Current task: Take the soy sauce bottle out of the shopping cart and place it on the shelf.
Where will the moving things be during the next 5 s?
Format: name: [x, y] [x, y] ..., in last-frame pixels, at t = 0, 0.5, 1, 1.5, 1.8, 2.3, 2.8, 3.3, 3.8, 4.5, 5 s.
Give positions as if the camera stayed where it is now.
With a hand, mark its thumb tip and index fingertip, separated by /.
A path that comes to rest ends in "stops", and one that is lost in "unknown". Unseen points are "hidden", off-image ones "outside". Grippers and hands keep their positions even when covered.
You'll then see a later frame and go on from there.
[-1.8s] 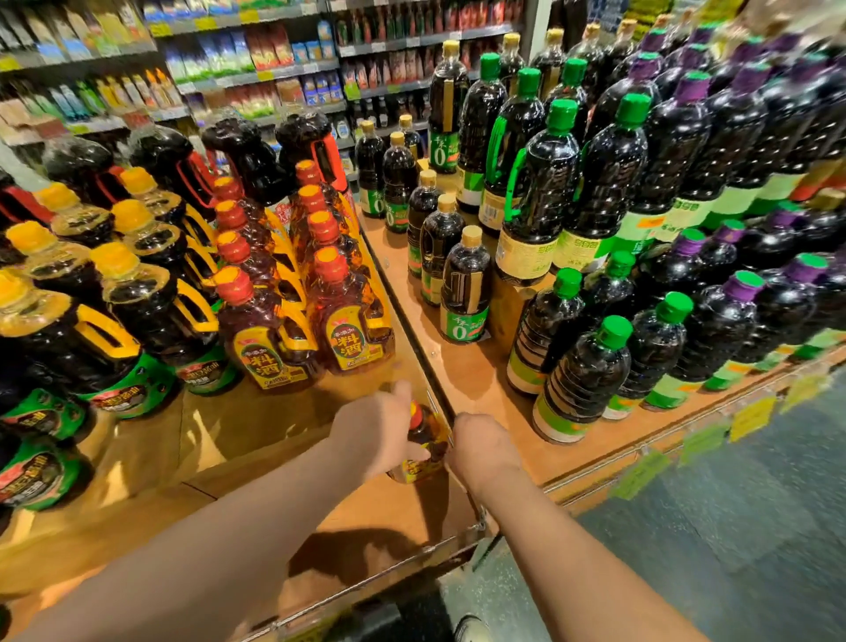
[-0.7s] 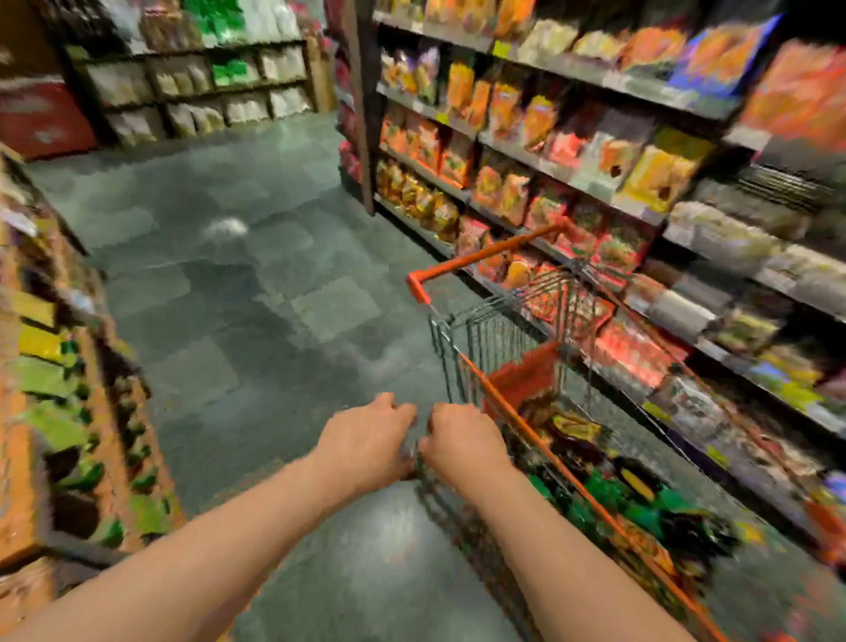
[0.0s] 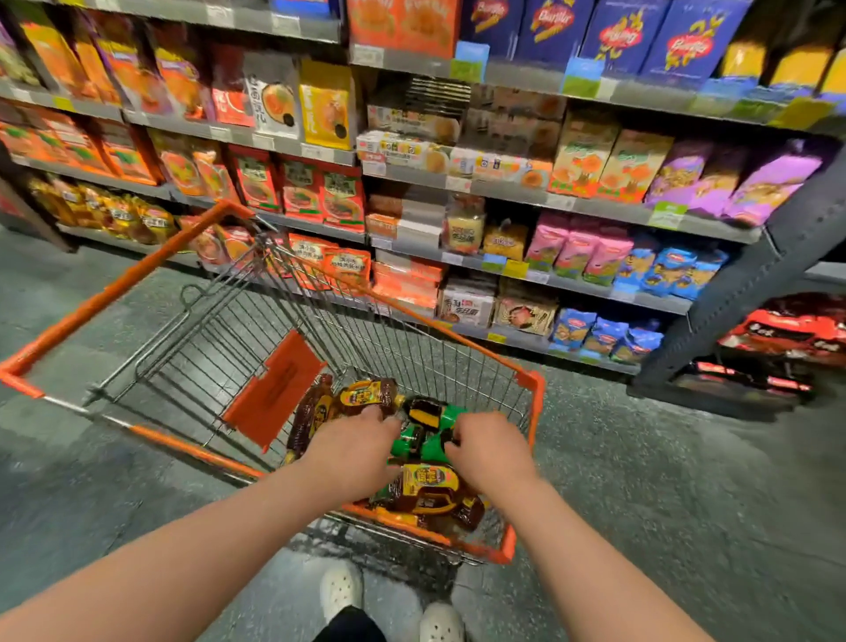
dark soy sauce bottle with yellow cap and green label: hidden [468, 439] [468, 439] [476, 440] [471, 436] [453, 397] [440, 361] [288, 464] hidden hidden hidden
left hand: [406, 463]/[397, 424] [425, 405]/[424, 383] [457, 438]/[450, 417] [477, 453]/[454, 433] [468, 450]/[448, 425] [434, 405]/[436, 379] [413, 378]/[440, 332] [256, 554]/[244, 446] unknown
right hand: [450, 439]/[462, 441] [462, 428]/[465, 430] [472, 459]/[469, 461] [464, 469]/[465, 471] [464, 460]/[465, 466] [483, 386]/[488, 373] [453, 322]/[438, 310] [276, 418]/[276, 411] unknown

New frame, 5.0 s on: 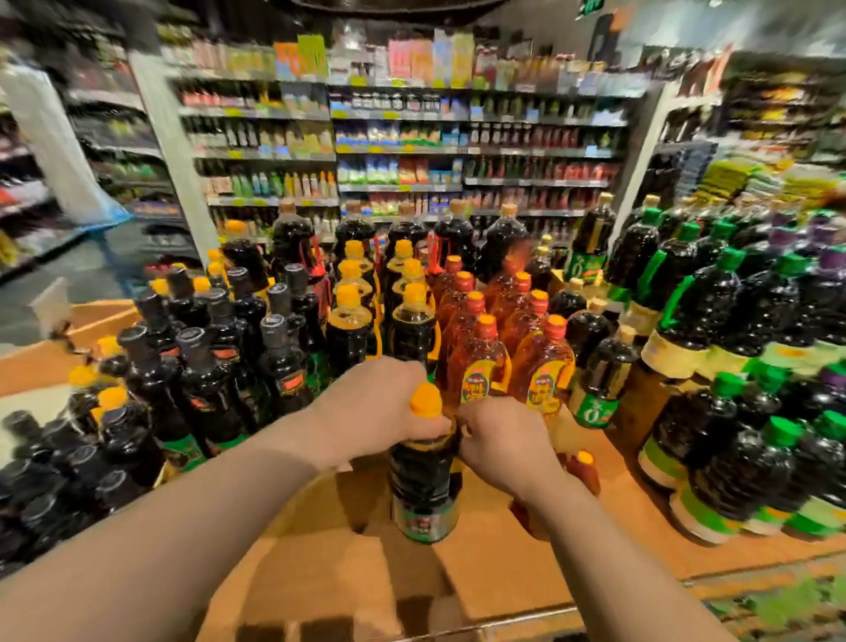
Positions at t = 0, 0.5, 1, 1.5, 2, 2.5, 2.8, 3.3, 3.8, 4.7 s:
dark soy sauce bottle with yellow cap and green label: [424, 474] [388, 450] [359, 492] [356, 508] [350, 503] stops
left hand: [456, 421]/[413, 402] [409, 406]/[376, 393] [372, 464]/[349, 446] [364, 493]/[351, 465] [371, 486]/[364, 443] [489, 542]/[502, 484] outside unknown
right hand: [452, 426]/[469, 434] [414, 420]/[426, 420] [387, 468]/[393, 470] [385, 492]/[386, 496] [392, 490]/[390, 472] [485, 533]/[494, 516] outside unknown

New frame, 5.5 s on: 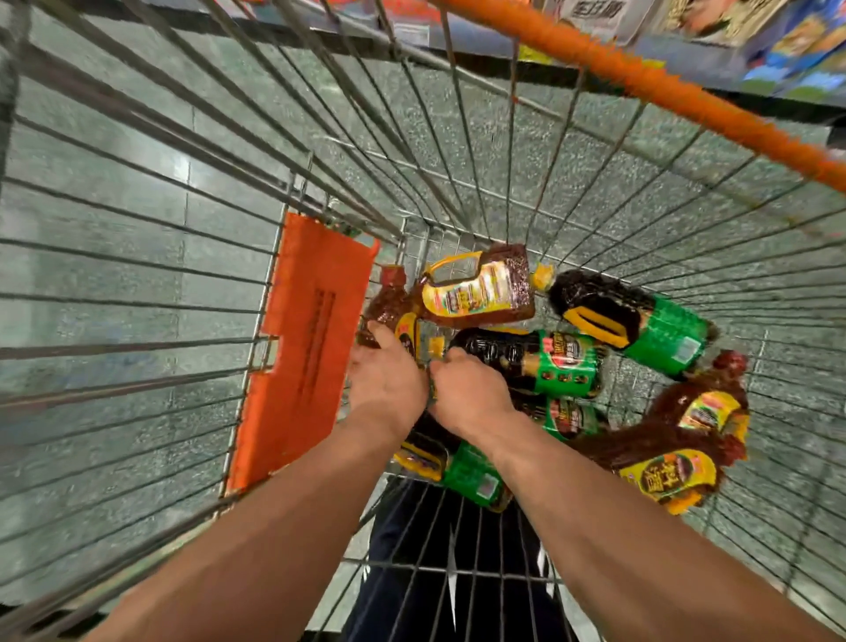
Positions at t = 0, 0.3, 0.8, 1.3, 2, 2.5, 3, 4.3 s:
amber cooking wine jug with red cap: [394, 322] [402, 326] [417, 336] [473, 380] hidden hidden hidden outside
left hand: [412, 367]/[366, 322] [421, 361]/[365, 331] [431, 369]/[390, 333] [457, 449]/[407, 358] unknown
right hand: [436, 398]/[436, 374] [426, 373]/[430, 350] [455, 385]/[450, 354] [527, 374]/[524, 326] unknown

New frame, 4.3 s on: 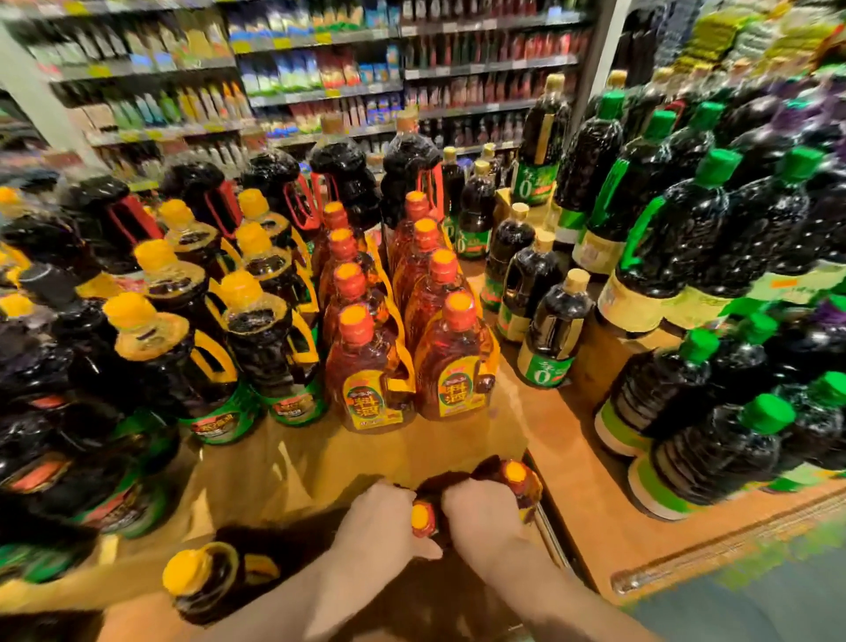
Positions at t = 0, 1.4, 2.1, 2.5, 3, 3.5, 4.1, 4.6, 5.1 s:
left hand: [446, 549]/[414, 504] outside unknown
right hand: [462, 501]/[456, 510] outside unknown

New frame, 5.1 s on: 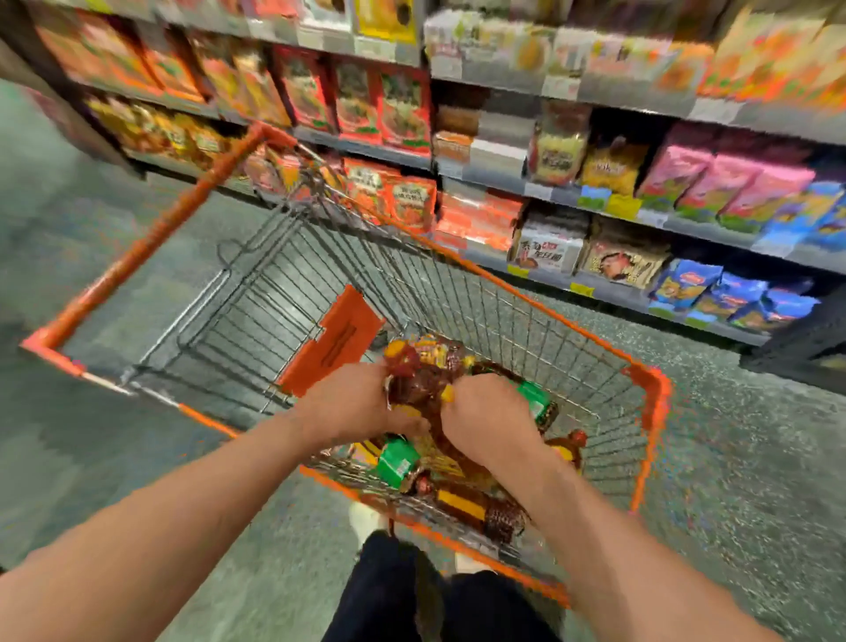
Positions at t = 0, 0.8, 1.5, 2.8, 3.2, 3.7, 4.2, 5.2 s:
amber cooking wine jug with red cap: [430, 410] outside hidden outside hidden hidden hidden hidden
left hand: [428, 429]/[395, 389] outside unknown
right hand: [452, 400]/[456, 401] outside unknown

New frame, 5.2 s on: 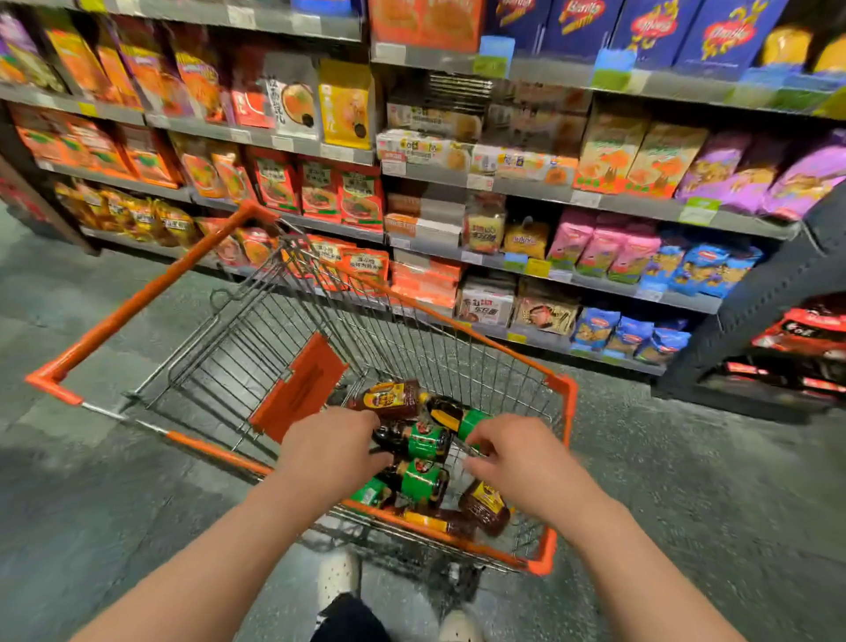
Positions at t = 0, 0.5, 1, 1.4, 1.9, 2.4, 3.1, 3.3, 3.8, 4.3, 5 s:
dark soy sauce bottle with yellow cap and green label: [370, 494] [370, 494] [370, 494] [345, 491] [345, 498] [349, 493] [361, 374] [355, 370] [357, 366] [353, 396] outside
left hand: [400, 444]/[382, 412] [353, 375]/[352, 364] [351, 445]/[366, 424] [339, 485]/[359, 455] [334, 497]/[358, 470] [336, 482]/[351, 452] [331, 379]/[371, 328] [334, 338]/[324, 318] [385, 298]/[360, 296] [379, 318]/[319, 322] unknown
right hand: [456, 454]/[460, 434] [397, 387]/[409, 386] [373, 449]/[385, 438] [354, 485]/[363, 465] [354, 483]/[365, 473] [348, 499]/[369, 468] [332, 387]/[374, 355] [332, 382]/[371, 348] [383, 344]/[392, 345] [381, 363]/[387, 365] outside

